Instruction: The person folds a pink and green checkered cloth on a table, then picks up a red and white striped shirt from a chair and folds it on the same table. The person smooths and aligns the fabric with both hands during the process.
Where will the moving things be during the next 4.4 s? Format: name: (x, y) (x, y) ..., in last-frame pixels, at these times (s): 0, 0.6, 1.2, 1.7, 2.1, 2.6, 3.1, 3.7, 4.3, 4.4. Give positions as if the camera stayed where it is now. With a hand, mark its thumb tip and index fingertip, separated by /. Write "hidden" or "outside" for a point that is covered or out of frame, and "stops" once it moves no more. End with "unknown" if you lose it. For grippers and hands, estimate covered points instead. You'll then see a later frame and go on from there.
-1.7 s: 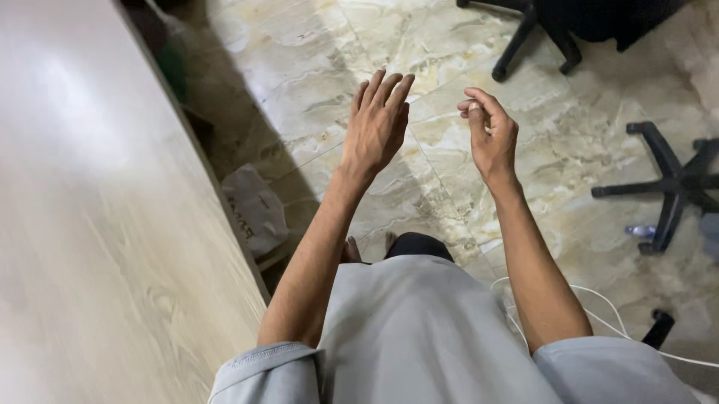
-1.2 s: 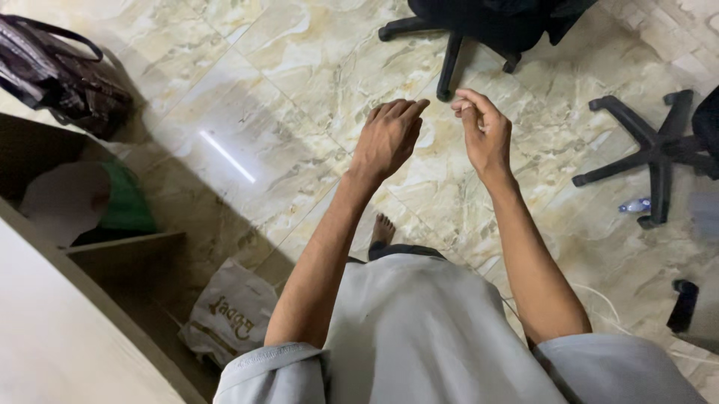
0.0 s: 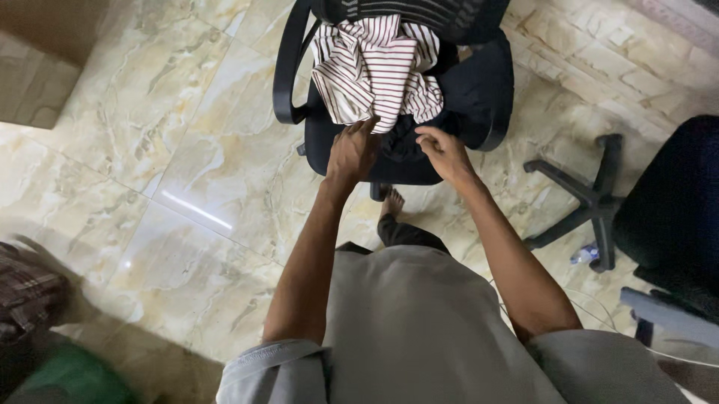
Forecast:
red and white striped shirt: (365, 72) (365, 72) (381, 84) (364, 70) (340, 63) (347, 127) (266, 317) outside outside outside
left hand: (374, 137)/(374, 117) (351, 95)/(344, 80) (325, 105)/(321, 98) (337, 96)/(332, 86) (336, 82)/(308, 49) (303, 152)/(259, 139) outside/(152, 392) outside outside outside
right hand: (423, 140)/(419, 130) (417, 89)/(417, 75) (412, 79)/(419, 47) (379, 88)/(379, 76) (374, 63)/(366, 50) (357, 95)/(339, 85) outside outside (228, 386)/(233, 377) (231, 364)/(236, 355)

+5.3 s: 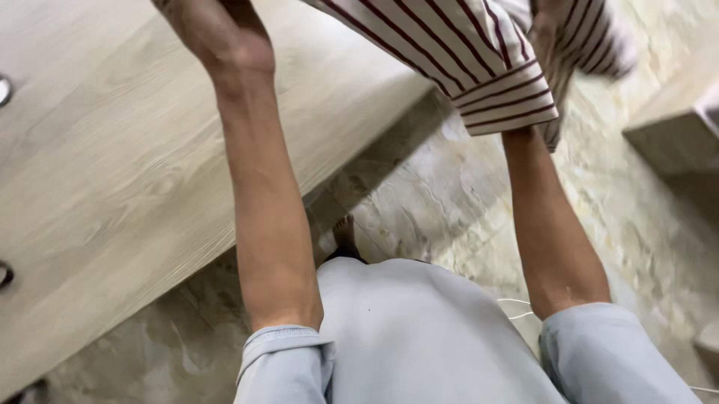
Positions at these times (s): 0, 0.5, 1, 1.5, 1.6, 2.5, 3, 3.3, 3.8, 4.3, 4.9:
red and white striped shirt: (472, 45) (231, 92) (248, 97) (274, 97) (275, 99) (284, 103) (286, 104) (277, 99) (277, 99) (277, 99) (285, 105)
left hand: outside (199, 196)/(205, 197) (216, 204)/(201, 179) (212, 255)/(208, 243) (215, 260)/(214, 245) (263, 296)/(260, 286) (204, 259)/(189, 252) (191, 212)/(151, 232) (158, 214)/(137, 223) (131, 121)/(104, 115) (102, 71)/(77, 77)
right hand: (495, 67)/(520, 22) (348, 98)/(317, 74) (371, 100)/(337, 85) (385, 99)/(352, 80) (386, 101)/(353, 81) (431, 153)/(403, 136) (439, 107)/(448, 84) (416, 80)/(429, 68) (373, 44)/(386, 17) (316, 27)/(317, 12) outside

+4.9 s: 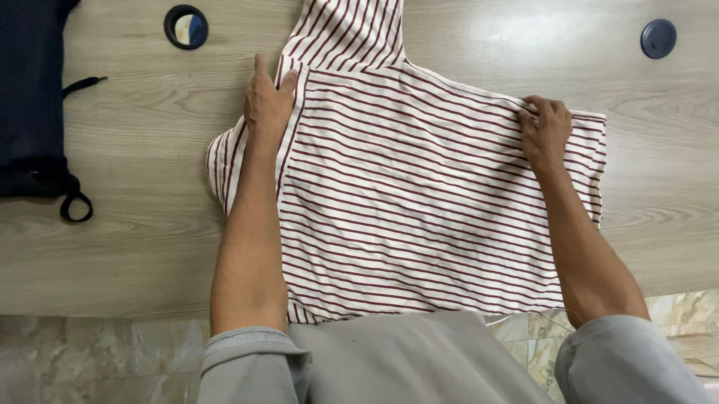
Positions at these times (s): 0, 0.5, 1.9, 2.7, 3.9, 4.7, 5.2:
red and white striped shirt: (413, 191) (407, 176) (412, 178) (410, 184) (410, 184) (410, 184) (404, 182)
left hand: (292, 73)/(264, 55) (249, 46)/(248, 39) (319, 95)/(296, 61) (381, 184)/(367, 152) (302, 249)/(275, 226) (265, 280)/(231, 267) (261, 281)/(247, 279)
right hand: (521, 114)/(527, 101) (536, 71)/(530, 68) (534, 94)/(561, 73) (447, 176)/(464, 143) (535, 232)/(562, 212) (546, 271)/(573, 255) (544, 280)/(562, 278)

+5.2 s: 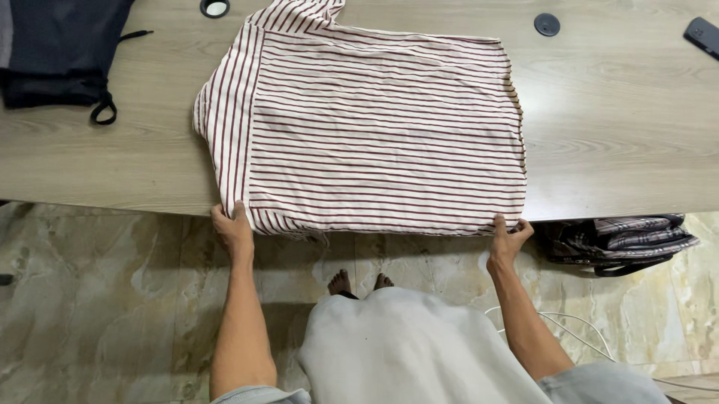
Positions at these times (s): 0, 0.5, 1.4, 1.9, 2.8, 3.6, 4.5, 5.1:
left hand: (238, 202)/(227, 205) (237, 219)/(240, 222) (348, 209)/(339, 184) (296, 185)/(280, 160) (357, 180)/(354, 158) (337, 122)/(333, 102) (315, 57)/(300, 39) (273, 52)/(253, 31)
right hand: (501, 215)/(519, 218) (508, 223)/(509, 220) (416, 214)/(424, 187) (454, 192)/(475, 172) (390, 188)/(397, 163) (420, 131)/(434, 111) (426, 66)/(436, 48) (462, 48)/(482, 35)

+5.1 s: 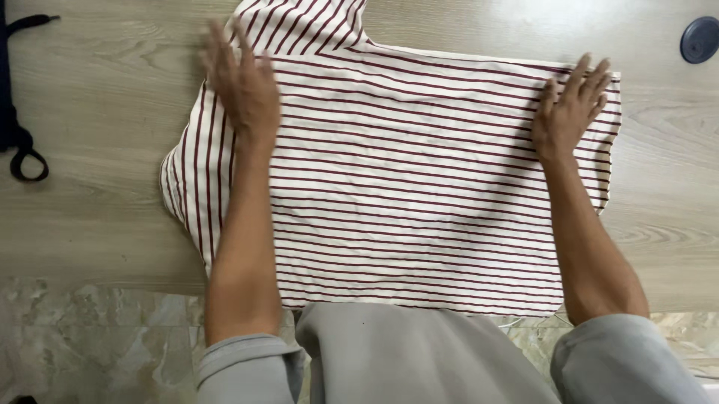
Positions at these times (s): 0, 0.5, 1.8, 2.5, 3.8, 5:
red and white striped shirt: (399, 177) (399, 177) (399, 177) (399, 177) (399, 177) (389, 241)
left hand: (265, 49)/(230, 15) (293, 68)/(261, 30) (261, 242)/(228, 224) (240, 260)/(215, 237) (250, 272)/(220, 261) (226, 333)/(220, 327)
right hand: (552, 75)/(590, 51) (551, 86)/(582, 59) (390, 221)/(402, 188) (511, 275)/(543, 261) (530, 293)/(545, 278) (559, 317)/(565, 314)

